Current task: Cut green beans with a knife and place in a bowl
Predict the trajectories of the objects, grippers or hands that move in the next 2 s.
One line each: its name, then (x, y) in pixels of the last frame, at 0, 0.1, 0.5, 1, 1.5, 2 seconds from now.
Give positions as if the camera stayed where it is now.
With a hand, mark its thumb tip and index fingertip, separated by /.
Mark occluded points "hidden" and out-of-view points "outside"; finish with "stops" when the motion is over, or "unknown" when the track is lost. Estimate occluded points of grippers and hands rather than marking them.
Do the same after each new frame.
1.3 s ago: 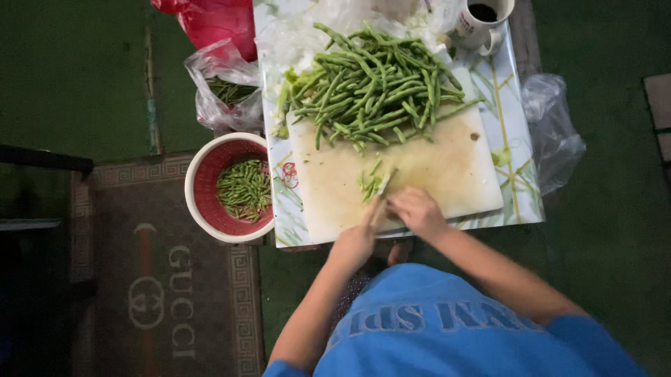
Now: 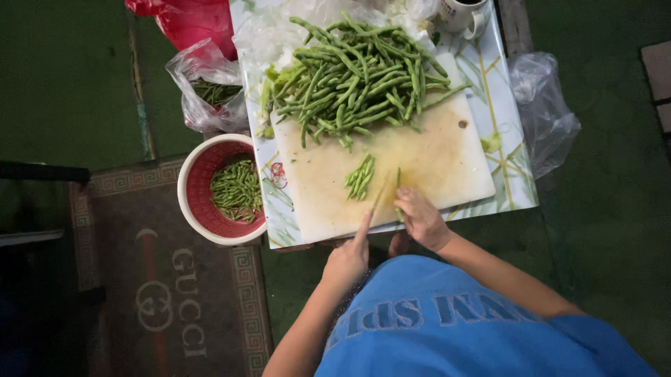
small kitchen knife: (376, 199) (384, 207) (394, 182) stops
left hand: (366, 245)/(368, 214) (370, 250)/(375, 220) (379, 228)/(386, 195) stops
right hand: (396, 212)/(392, 198) (395, 213)/(391, 198) (391, 216)/(388, 201) (392, 215)/(389, 203) (385, 220)/(388, 206) (389, 213)/(390, 204)

